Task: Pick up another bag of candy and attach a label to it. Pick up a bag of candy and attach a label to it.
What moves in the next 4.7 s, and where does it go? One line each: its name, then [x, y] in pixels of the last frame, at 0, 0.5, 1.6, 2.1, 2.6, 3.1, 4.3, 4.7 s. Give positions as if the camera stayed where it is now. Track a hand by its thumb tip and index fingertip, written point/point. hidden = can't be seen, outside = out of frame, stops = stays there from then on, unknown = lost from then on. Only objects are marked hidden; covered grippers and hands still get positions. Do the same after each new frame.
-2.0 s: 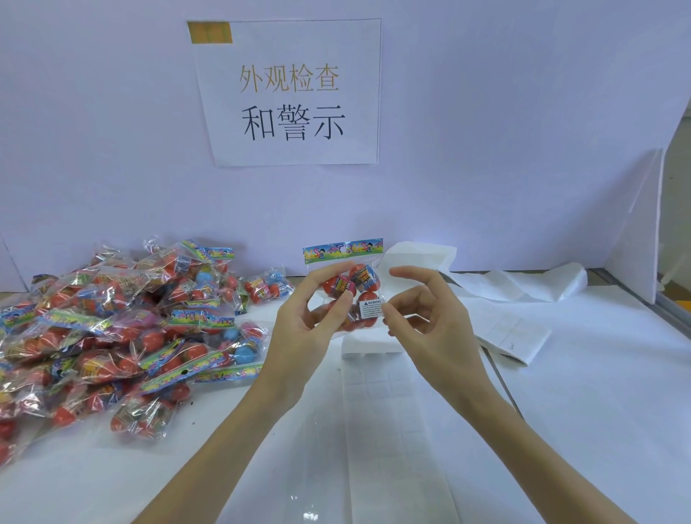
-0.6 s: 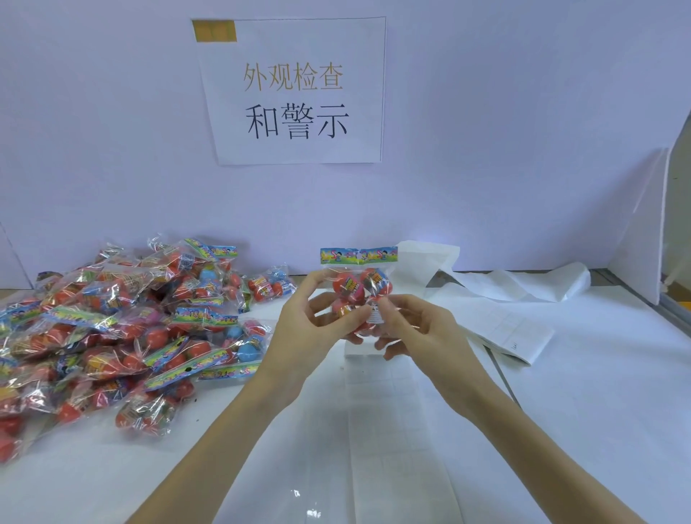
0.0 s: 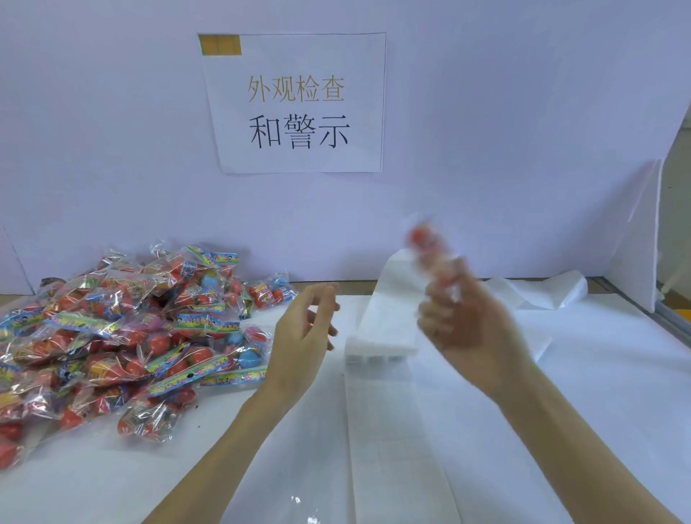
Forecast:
clear bag of red and blue candy eggs: [249, 355] [249, 355] [357, 313] [377, 332] [387, 339] [379, 337] [388, 330] [383, 337]
left hand: [329, 288]/[339, 288] [359, 329]/[367, 322] [359, 304]/[345, 289] [352, 301]/[363, 294] [345, 303]/[358, 297] [353, 302]/[354, 310] [362, 318]/[365, 317] [357, 309]/[343, 328]
right hand: [455, 257]/[436, 265] [447, 274]/[420, 278] [399, 309]/[380, 301] [392, 304]/[393, 298] [410, 291]/[382, 295] [387, 307]/[373, 321] [407, 295]/[396, 299] [412, 287]/[385, 309]

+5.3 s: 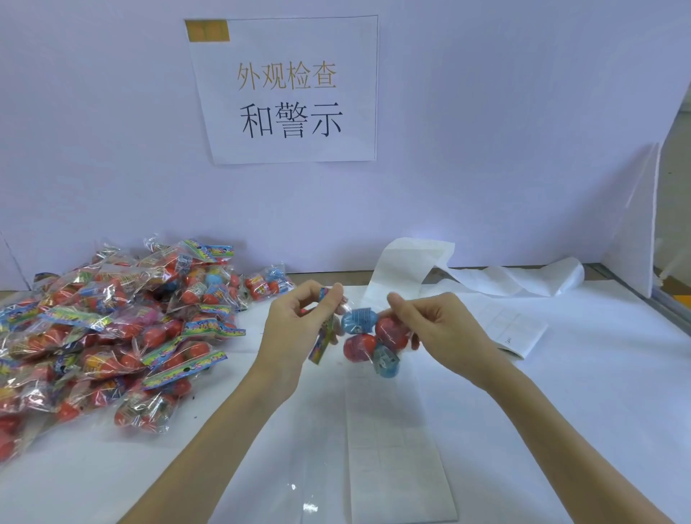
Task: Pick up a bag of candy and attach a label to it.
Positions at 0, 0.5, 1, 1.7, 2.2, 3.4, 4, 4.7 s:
clear bag of red and blue candy eggs: [366, 335] [354, 317] [349, 309] [364, 302] [346, 308] [333, 282] [335, 291] [303, 289]
small white warning label: hidden hidden hidden hidden hidden hidden [386, 321] [378, 303]
long white label backing strip: [384, 390] [384, 390] [384, 390] [384, 390] [384, 390] [381, 384] [373, 382] [366, 385]
left hand: [340, 286]/[342, 306] [318, 276]/[322, 287] [305, 268]/[311, 286] [349, 293]/[345, 282] [314, 278]/[317, 301] [374, 328]/[362, 302] [356, 319]/[355, 316] [337, 299]/[338, 297]
right hand: [391, 291]/[378, 326] [382, 309]/[375, 324] [379, 328]/[384, 329] [399, 286]/[376, 296] [372, 316]/[360, 305] [384, 328]/[392, 319] [389, 321]/[382, 320] [390, 303]/[382, 300]

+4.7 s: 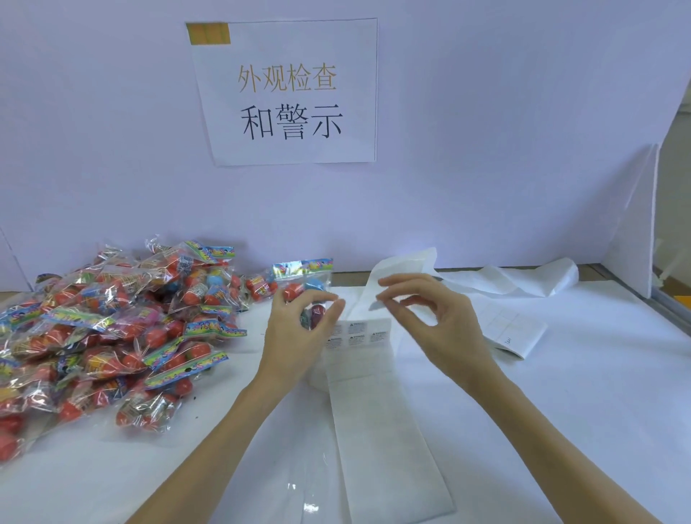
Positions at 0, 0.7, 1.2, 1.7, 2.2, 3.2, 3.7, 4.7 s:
clear bag of red and blue candy eggs: [303, 290] [340, 283] [346, 290] [352, 281] [379, 297] hidden hidden hidden
clear bag of red candy eggs: hidden hidden hidden hidden hidden [287, 286] [360, 316] [365, 322]
small white warning label: [378, 304] [366, 314] [364, 319] [367, 308] hidden hidden hidden hidden
left hand: [338, 300]/[338, 298] [346, 319]/[367, 278] [365, 314]/[378, 285] [359, 308]/[315, 239] [323, 273]/[309, 251] [301, 285]/[298, 280] [335, 283]/[352, 299] [349, 294]/[348, 305]
right hand: [390, 304]/[382, 300] [376, 313]/[388, 260] [372, 319]/[381, 272] [380, 303]/[380, 315] [399, 286]/[390, 304] [425, 279]/[386, 270] [373, 307]/[372, 302] [385, 293]/[380, 300]

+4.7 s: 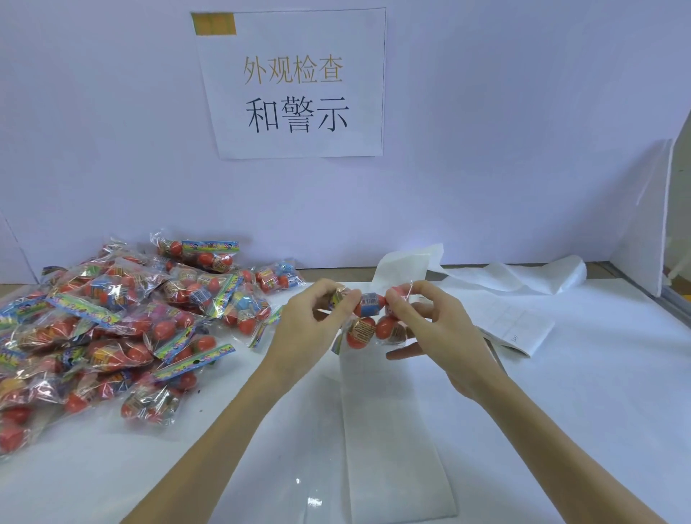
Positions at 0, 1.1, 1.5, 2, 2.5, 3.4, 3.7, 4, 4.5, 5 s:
clear bag of red candy eggs: [370, 318] [365, 336] [376, 313] [388, 313] [392, 317] [396, 337] [382, 323] [382, 304] [369, 323] [353, 309]
left hand: [355, 289]/[354, 300] [348, 284]/[351, 289] [334, 291]/[345, 285] [355, 303]/[348, 301] [359, 297]/[350, 313] [381, 309]/[381, 308] [355, 294]/[358, 297] [344, 289]/[348, 289] [363, 296]/[358, 286] [324, 270]/[332, 287]
right hand: [391, 288]/[386, 296] [398, 280]/[367, 299] [377, 313]/[378, 308] [410, 275]/[384, 289] [411, 281]/[395, 282] [401, 293]/[390, 309] [402, 280]/[379, 294] [410, 273]/[385, 275] [391, 287]/[370, 303] [379, 303]/[369, 306]

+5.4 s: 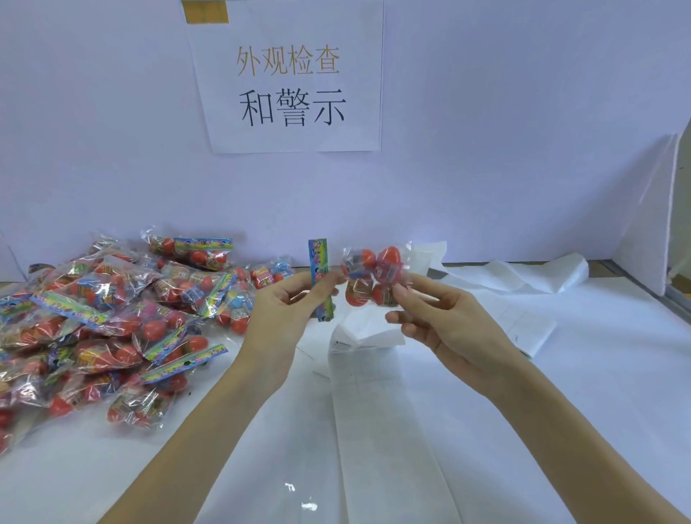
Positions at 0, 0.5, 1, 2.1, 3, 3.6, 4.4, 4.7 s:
clear bag of red candy eggs: [365, 277] [370, 306] [365, 311] [378, 344] [368, 298] [354, 280] [349, 297] [346, 299]
left hand: [336, 272]/[344, 278] [355, 297]/[339, 269] [345, 284]/[341, 290] [355, 291]/[362, 298] [345, 279]/[345, 278] [336, 267]/[331, 263] [361, 318]/[361, 317] [350, 303]/[349, 330]
right hand: [398, 292]/[383, 279] [404, 292]/[391, 274] [409, 278]/[384, 285] [385, 295]/[377, 323] [394, 307]/[392, 256] [398, 290]/[381, 282] [382, 321]/[375, 316] [386, 316]/[370, 300]

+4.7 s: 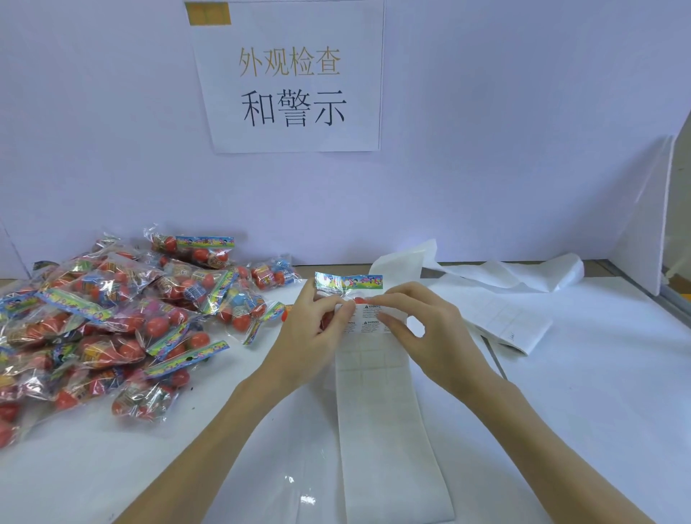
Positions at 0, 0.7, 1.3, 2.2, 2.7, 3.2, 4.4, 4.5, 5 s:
clear bag of red candy eggs: [345, 296] [326, 289] [342, 275] [346, 281] [354, 281] [360, 289] hidden hidden hidden
clear bag of multicolored candy eggs: [242, 310] [242, 310] [242, 310] [242, 310] [242, 310] [242, 310] [268, 282] [302, 276] [376, 303]
small white warning label: [370, 312] [377, 295] [374, 297] [368, 307] [373, 302] [380, 299] hidden hidden hidden
left hand: [350, 300]/[348, 327] [345, 289]/[350, 304] [339, 285]/[342, 251] [364, 305]/[350, 268] [364, 298]/[340, 240] [355, 283]/[326, 235] [283, 280]/[273, 272] [297, 272]/[295, 267] [361, 291]/[363, 280]
right hand: [385, 313]/[369, 297] [391, 294]/[385, 289] [387, 294]/[391, 256] [381, 303]/[387, 267] [374, 299]/[372, 306] [380, 298]/[377, 316] [401, 280]/[369, 283] [393, 285]/[374, 276] [389, 285]/[379, 284]

